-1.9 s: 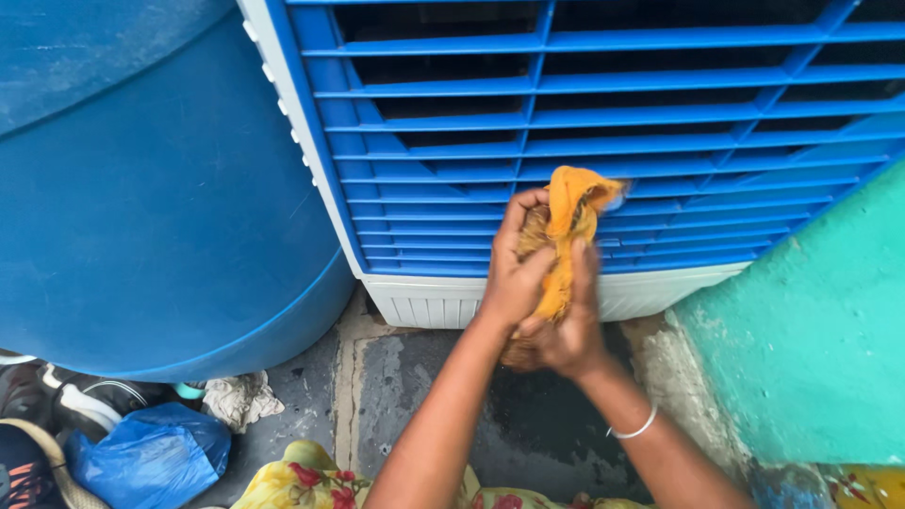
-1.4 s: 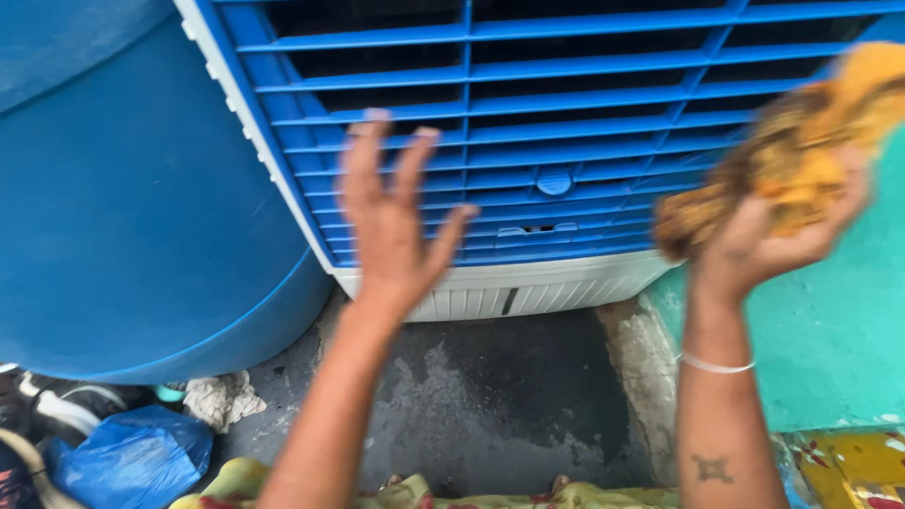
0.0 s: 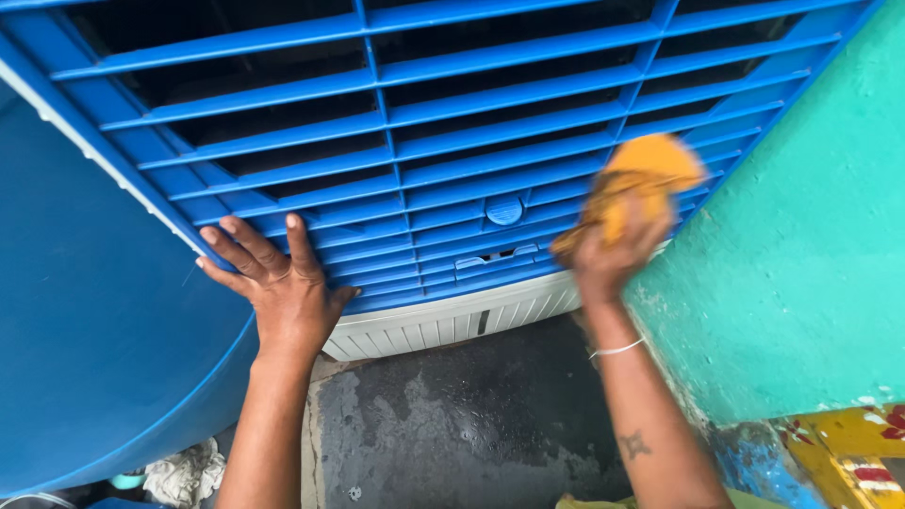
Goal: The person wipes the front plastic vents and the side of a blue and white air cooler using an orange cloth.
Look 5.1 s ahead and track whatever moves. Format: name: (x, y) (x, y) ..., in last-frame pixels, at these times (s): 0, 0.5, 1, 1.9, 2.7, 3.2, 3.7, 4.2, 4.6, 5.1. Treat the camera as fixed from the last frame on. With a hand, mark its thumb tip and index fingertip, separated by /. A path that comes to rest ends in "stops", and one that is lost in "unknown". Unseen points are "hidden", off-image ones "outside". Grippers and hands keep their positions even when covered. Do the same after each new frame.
orange cloth: (632, 194) (575, 228) (615, 207) (702, 197) (694, 213) (505, 267) (744, 150) (649, 167) (684, 164) (728, 160)
left hand: (361, 289)/(287, 221) (369, 294)/(291, 229) (372, 291)/(298, 232) (378, 299)/(322, 244) (376, 292)/(321, 245) (375, 302)/(320, 248) (372, 299)/(322, 244) stops
right hand: (609, 219)/(635, 192) (557, 254)/(582, 224) (597, 231)/(620, 206) (660, 220)/(704, 192) (649, 236)/(689, 211) (496, 286)/(519, 263) (691, 183)/(748, 133) (620, 205)/(645, 158) (636, 196)/(684, 150) (672, 191)/(724, 143)

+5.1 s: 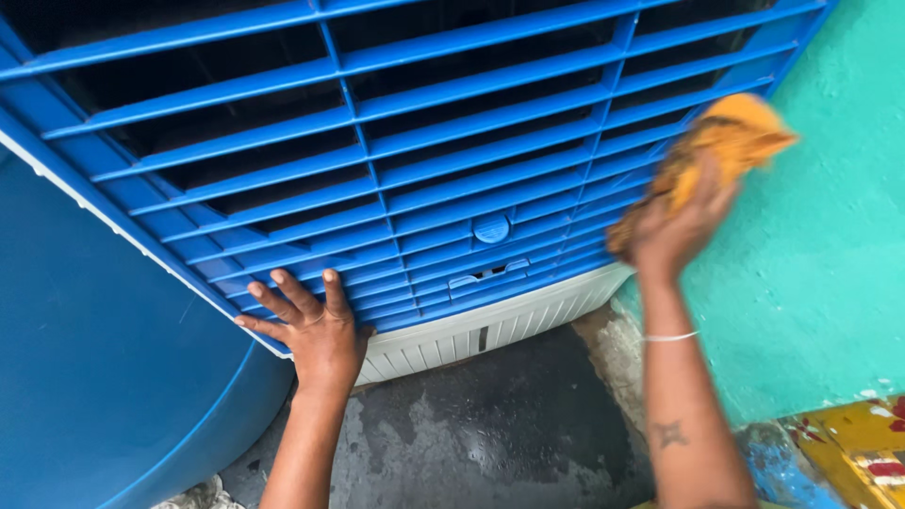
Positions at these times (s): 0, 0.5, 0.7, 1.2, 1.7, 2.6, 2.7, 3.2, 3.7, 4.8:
orange cloth: (703, 164) (475, 231) (563, 198) (622, 202) (691, 179) (698, 175) (696, 176) (601, 216) (619, 213) (605, 216)
left hand: (374, 320)/(326, 269) (365, 317)/(321, 274) (369, 323)/(322, 274) (367, 316)/(324, 274) (367, 313)/(325, 274) (361, 310)/(321, 273) (354, 305)/(321, 273) (365, 313)/(323, 274) (353, 311)/(321, 277) (371, 318)/(323, 272)
right hand: (653, 196)/(697, 149) (485, 271)/(491, 231) (549, 242)/(555, 203) (577, 241)/(610, 197) (639, 217)/(701, 168) (636, 216)/(699, 162) (640, 214)/(701, 163) (574, 240)/(599, 204) (588, 231)/(622, 197) (583, 239)/(605, 195)

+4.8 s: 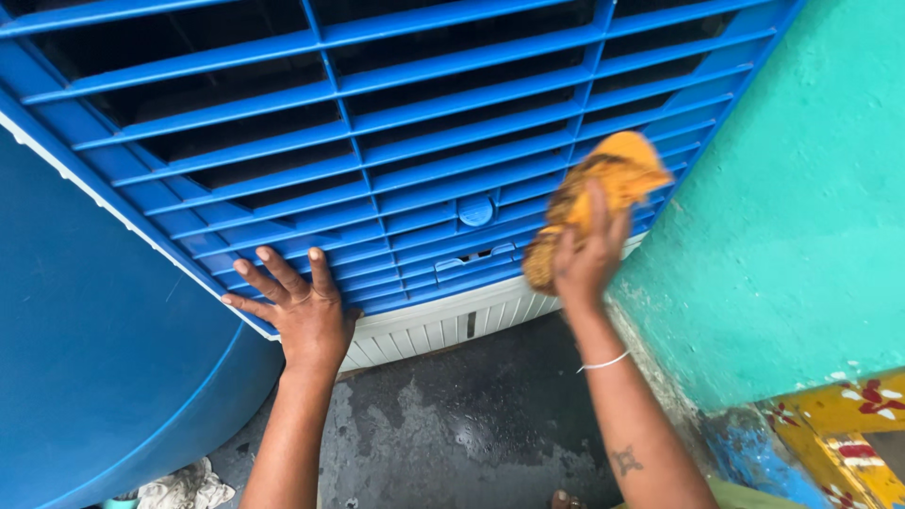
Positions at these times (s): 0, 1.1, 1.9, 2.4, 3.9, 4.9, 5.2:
orange cloth: (593, 201) (658, 124) (607, 163) (709, 133) (705, 144) (660, 183) (570, 215)
left hand: (360, 301)/(310, 251) (359, 297)/(313, 253) (327, 289)/(310, 253) (365, 290)/(300, 235) (371, 291)/(294, 235) stops
right hand: (571, 223)/(593, 179) (629, 156)/(655, 115) (590, 182)/(628, 139) (679, 158)/(734, 117) (669, 174)/(729, 138) (630, 201)/(686, 171) (557, 235)/(593, 199)

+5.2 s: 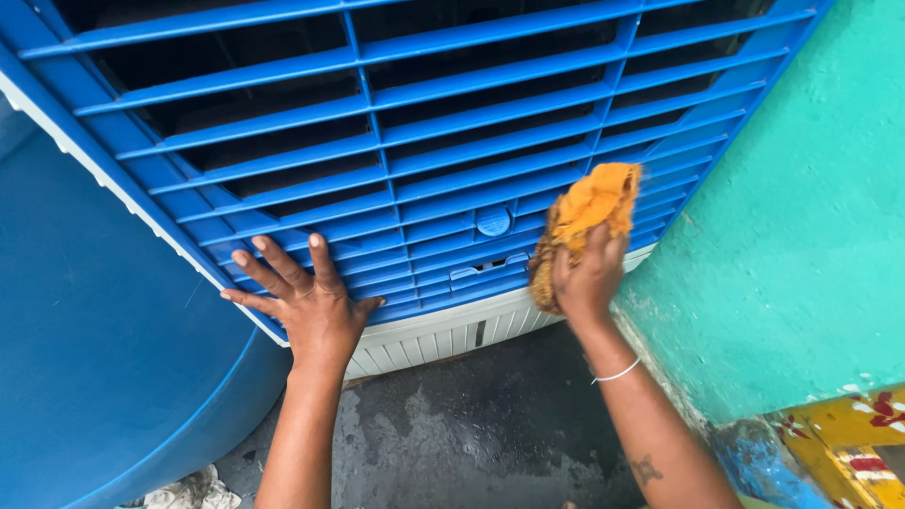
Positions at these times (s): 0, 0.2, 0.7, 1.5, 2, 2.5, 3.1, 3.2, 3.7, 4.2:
orange cloth: (583, 226) (668, 191) (595, 224) (648, 208) (674, 204) (567, 242) (667, 214) (617, 238) (672, 227) (555, 268)
right hand: (569, 246)/(606, 210) (643, 211)/(695, 177) (572, 246)/(624, 215) (613, 223)/(676, 203) (639, 222)/(699, 200) (550, 263)/(591, 237) (625, 232)/(682, 218) (585, 256)/(634, 238) (632, 241)/(694, 230) (540, 279)/(586, 251)

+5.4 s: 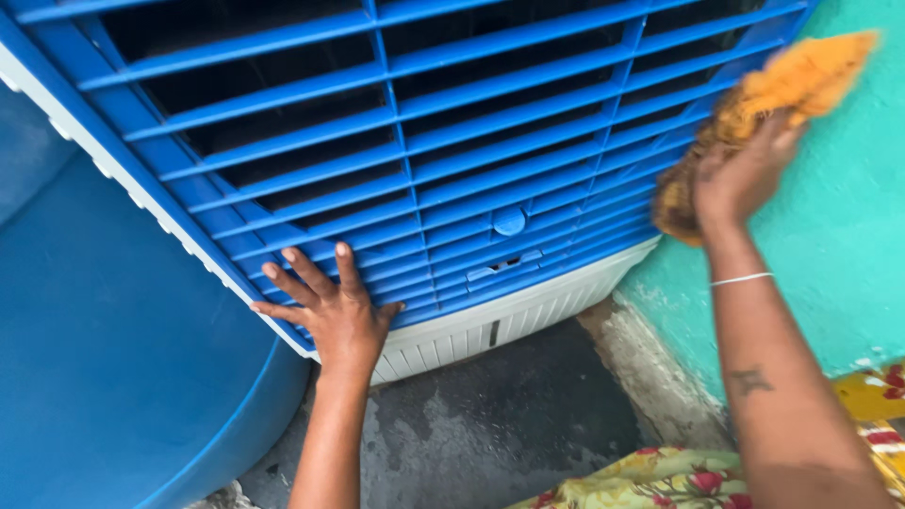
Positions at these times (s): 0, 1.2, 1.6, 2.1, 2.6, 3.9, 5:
orange cloth: (756, 120) (624, 160) (717, 132) (609, 188) (673, 158) (629, 191) (607, 214)
right hand: (717, 150)/(773, 99) (600, 199)/(658, 150) (678, 171)/(748, 133) (590, 220)/(638, 175) (650, 188)/(695, 139) (601, 218)/(660, 181) (592, 232)/(624, 191)

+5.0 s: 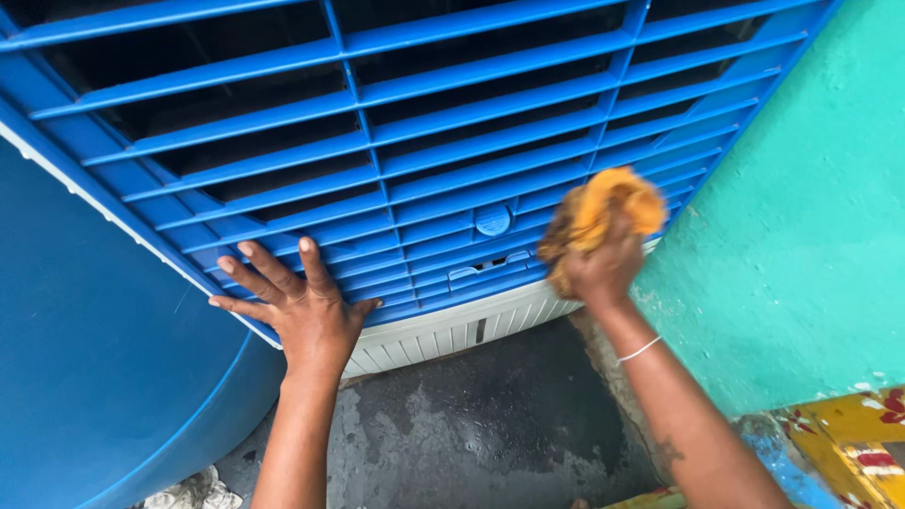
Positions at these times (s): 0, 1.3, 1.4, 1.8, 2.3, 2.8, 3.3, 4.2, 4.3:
orange cloth: (598, 221) (679, 194) (641, 211) (624, 223) (629, 220) (689, 204) (578, 241) (564, 263) (597, 251)
right hand: (581, 238)/(617, 197) (642, 220)/(712, 190) (608, 231)/(674, 205) (602, 243)/(635, 204) (605, 235)/(659, 195) (662, 223)/(701, 179) (566, 258)/(599, 211) (553, 282)/(578, 238) (581, 268)/(601, 229)

